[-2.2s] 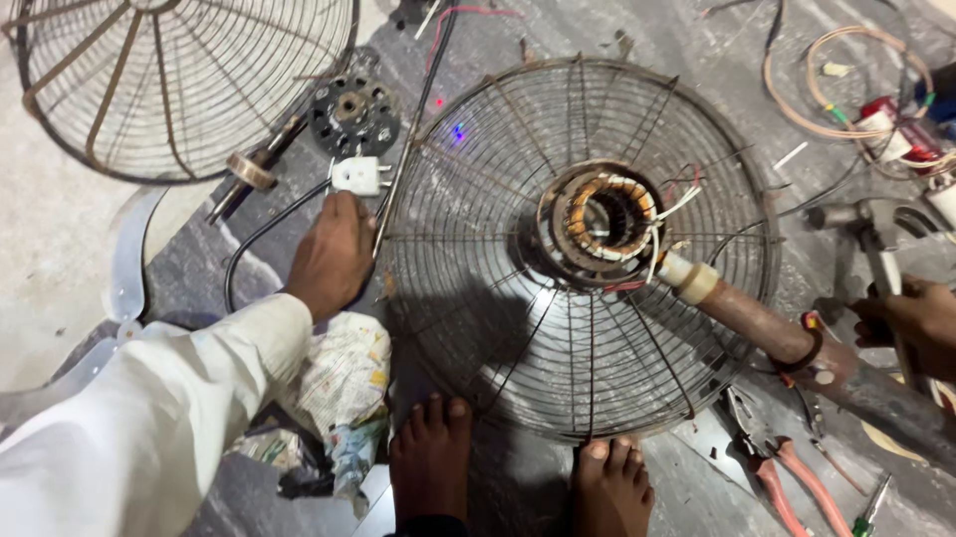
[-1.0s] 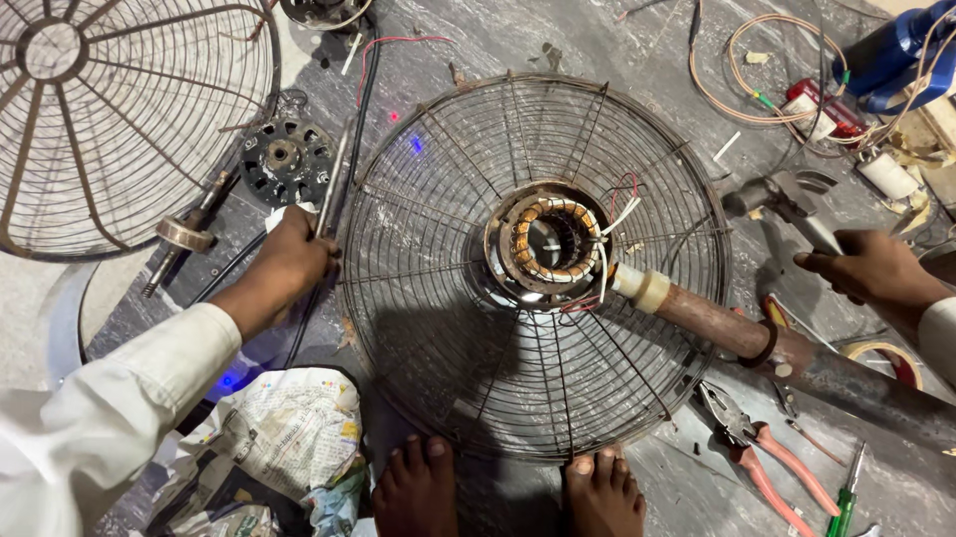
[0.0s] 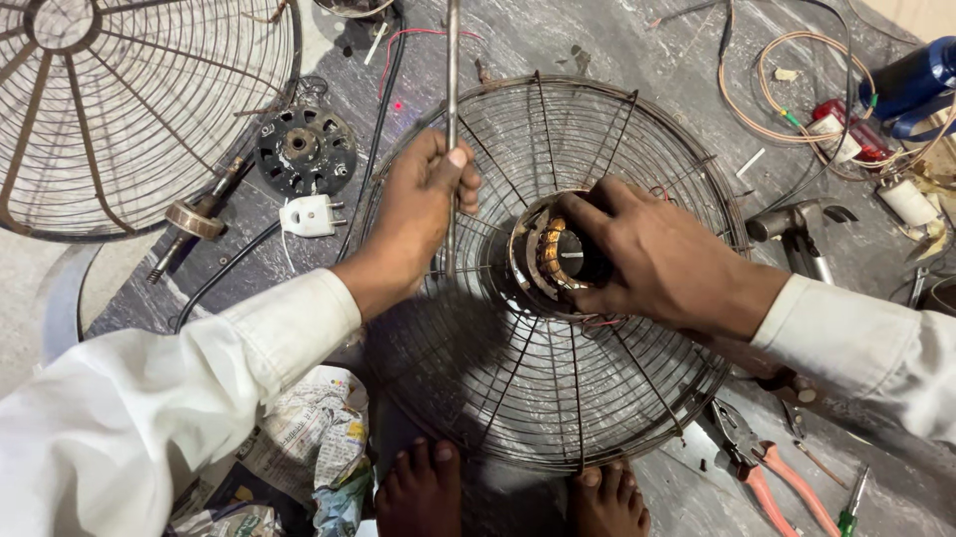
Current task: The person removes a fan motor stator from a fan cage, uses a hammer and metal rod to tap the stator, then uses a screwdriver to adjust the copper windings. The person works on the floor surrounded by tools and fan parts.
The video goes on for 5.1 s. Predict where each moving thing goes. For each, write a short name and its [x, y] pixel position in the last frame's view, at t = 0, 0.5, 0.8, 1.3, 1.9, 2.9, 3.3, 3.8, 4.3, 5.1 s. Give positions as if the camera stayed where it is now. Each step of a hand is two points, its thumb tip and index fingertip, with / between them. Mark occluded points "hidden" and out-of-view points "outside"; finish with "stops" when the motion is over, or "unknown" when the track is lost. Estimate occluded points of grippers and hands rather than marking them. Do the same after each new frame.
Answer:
long metal rod: [453, 127] [463, 124] [476, 132] [483, 133] [494, 143] [479, 138] [489, 146] stops
left hand: [462, 152]/[471, 161] [470, 155]/[480, 167] [482, 155]/[490, 166] [490, 160]/[497, 170] [504, 159]/[512, 162] [490, 155]/[498, 161] [496, 164]/[503, 170] stops
right hand: [580, 311]/[565, 194] [584, 312]/[553, 196] [577, 306]/[556, 197] [578, 302]/[561, 204] [571, 303]/[559, 209] [582, 309]/[577, 206] [579, 306]/[573, 207] [583, 306]/[582, 200] [566, 294]/[579, 198] [579, 302]/[585, 203]

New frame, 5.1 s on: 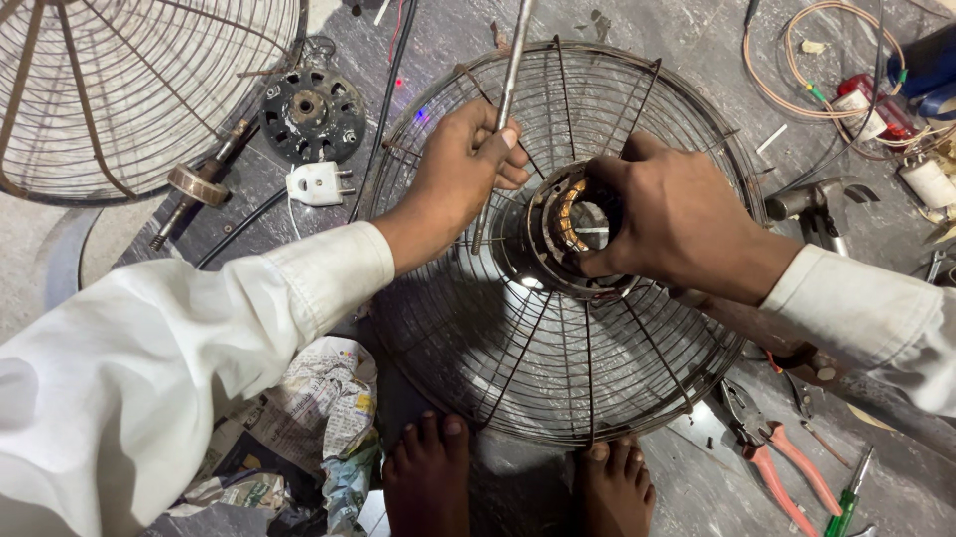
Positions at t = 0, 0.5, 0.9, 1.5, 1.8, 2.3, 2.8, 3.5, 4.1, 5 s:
long metal rod: [505, 107] [501, 103] [503, 102] [504, 100] [503, 99] [498, 98] [505, 94] [503, 74] [488, 75] [557, 48]
copper-wound motor stator: [592, 219] [591, 230] [590, 230] [595, 228] [590, 227] [584, 234] [586, 236] [606, 249] [612, 246] [600, 241]
left hand: [513, 129]/[517, 136] [511, 124]/[517, 128] [510, 123]/[517, 126] [510, 121]/[518, 125] [510, 121]/[516, 123] [509, 113]/[514, 113] [516, 111]/[522, 109] [515, 113]/[519, 104] [506, 110]/[511, 104] [579, 79]/[576, 75]
right hand: [593, 271]/[603, 170] [592, 284]/[580, 175] [587, 273]/[561, 179] [598, 277]/[558, 187] [590, 282]/[554, 177] [591, 286]/[537, 191] [591, 289]/[539, 194] [629, 293]/[571, 187] [621, 288]/[590, 182] [605, 288]/[578, 169]

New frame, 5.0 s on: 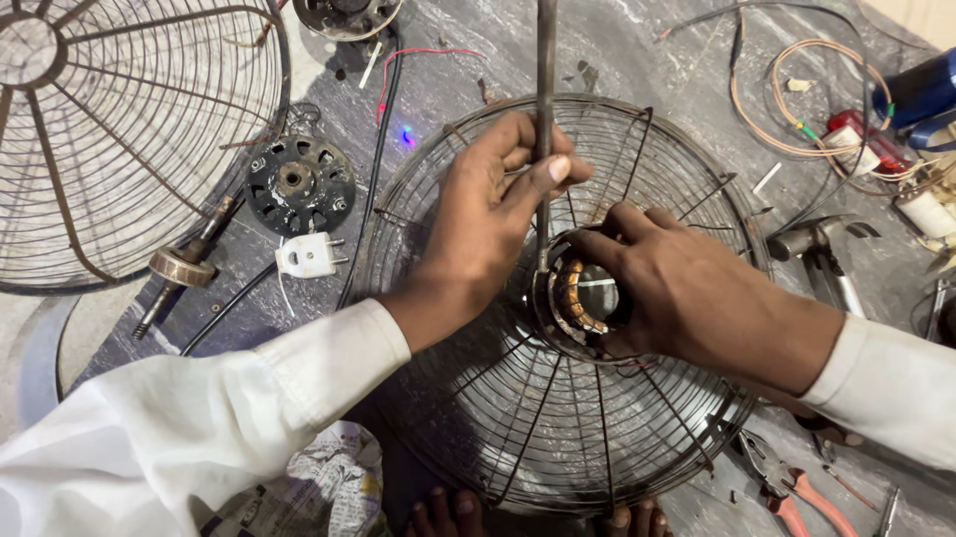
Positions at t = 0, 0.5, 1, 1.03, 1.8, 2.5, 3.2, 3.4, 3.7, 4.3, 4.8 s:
long metal rod: [545, 127] [582, 125] [581, 146] [584, 149] [615, 180] [633, 196] [596, 204] [577, 193] [514, 187] [464, 242] [422, 190]
claw hammer: [839, 286] [839, 286] [839, 286] [839, 286] outside hidden hidden hidden outside [889, 311] [847, 286]
left hand: [570, 157]/[567, 151] [582, 178]/[577, 176] [565, 198]/[571, 195] [566, 202]/[573, 197] [591, 218]/[593, 222] [589, 230]/[605, 195] [577, 231]/[585, 206] [574, 199]/[574, 207] [480, 209]/[471, 207] [419, 267]/[436, 231] [602, 342]/[623, 222]
right hand: [609, 353]/[572, 232] [611, 359]/[587, 211] [844, 329]/[894, 289] [836, 336]/[883, 303] [919, 220]/[906, 236] outside outside outside [943, 240]/[919, 266] [841, 302]/[864, 339] [820, 289]/[841, 321]

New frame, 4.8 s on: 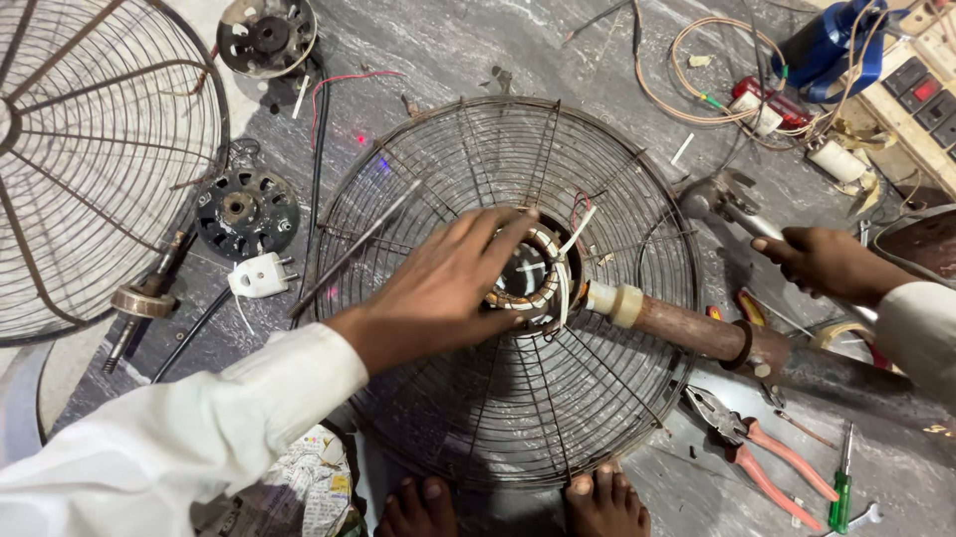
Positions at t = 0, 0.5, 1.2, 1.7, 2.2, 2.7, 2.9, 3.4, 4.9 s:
claw hammer: [769, 236] [779, 270] [813, 286] stops
copper-wound motor stator: [523, 272] [526, 274] [530, 275] [530, 278] [535, 231] [534, 248] [535, 252] [533, 252] [528, 256]
left hand: [526, 322]/[524, 209] [510, 323]/[525, 240] [527, 317]/[538, 237] [532, 329]/[527, 254] [550, 299]/[531, 150] [507, 313]/[511, 201] [504, 303]/[511, 212] [492, 281]/[515, 212] [501, 248]/[479, 245]
right hand: [760, 245]/[787, 272] [730, 253]/[755, 242] [552, 264]/[553, 245] [533, 270]/[551, 219] [570, 214]/[568, 176] [570, 230]/[564, 207] [565, 232]/[562, 211] [565, 237]/[564, 213] [560, 244]/[566, 217]

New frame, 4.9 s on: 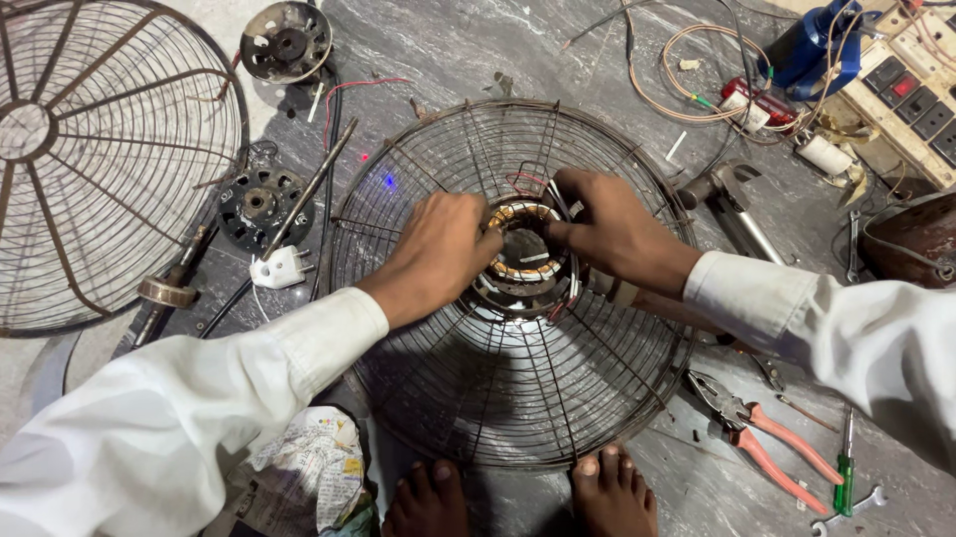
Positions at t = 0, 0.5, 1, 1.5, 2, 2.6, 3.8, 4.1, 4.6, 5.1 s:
copper-wound motor stator: [523, 245] [524, 243] [520, 245] [521, 242] [518, 244] [516, 247] [570, 240] [554, 282] [572, 196] [470, 99]
left hand: [496, 235]/[476, 233] [497, 236]/[473, 234] [493, 238]/[473, 236] [496, 230]/[481, 230] [489, 233]/[479, 234] [493, 228]/[483, 224] [520, 208]/[517, 195] [457, 199]/[479, 184] [425, 79]/[455, 75] [400, 85]/[380, 61]
right hand: [551, 229]/[556, 205] [552, 232]/[551, 200] [549, 235]/[548, 208] [552, 235]/[552, 197] [548, 236]/[541, 205] [546, 241]/[550, 215] [570, 365]/[643, 142] [583, 409]/[604, 214] [568, 317]/[604, 123] [459, 224]/outside

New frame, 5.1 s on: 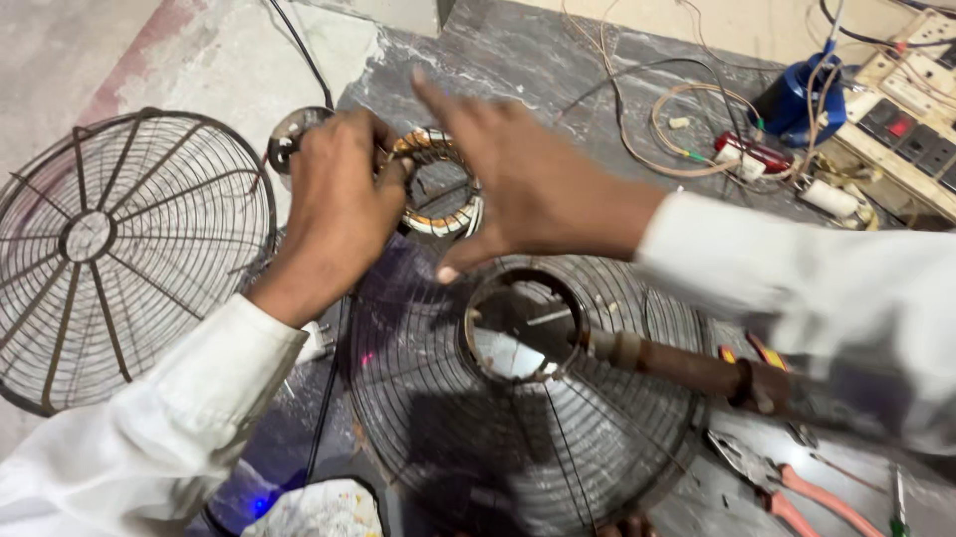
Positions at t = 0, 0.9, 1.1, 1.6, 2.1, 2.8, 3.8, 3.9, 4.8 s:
copper-wound motor stator: [436, 183] [491, 38] [451, 36] [334, 134] [445, 86] [457, 77] [431, 107] stops
crumpled newspaper: [317, 512] outside outside [274, 254] [466, 143] [477, 83] [455, 124] stops
fan cage with motor housing and pole: [526, 365] [526, 365] [526, 365] [526, 365] [526, 365] [526, 365] [526, 365] [526, 365] [531, 327]
left hand: [397, 166]/[380, 149] outside outside [263, 258]/[294, 246] [443, 73]/[460, 72] [435, 71]/[408, 103] outside/[442, 519] outside/[442, 516] [426, 534]/outside
right hand: [450, 279]/[423, 70] [479, 60]/[511, 6] [448, 32]/[461, 15] [421, 205]/[354, 101] [452, 155]/[454, 51] [844, 346]/[842, 263] [591, 374]/[555, 318] [581, 368]/[547, 304] [758, 326]/[749, 274]

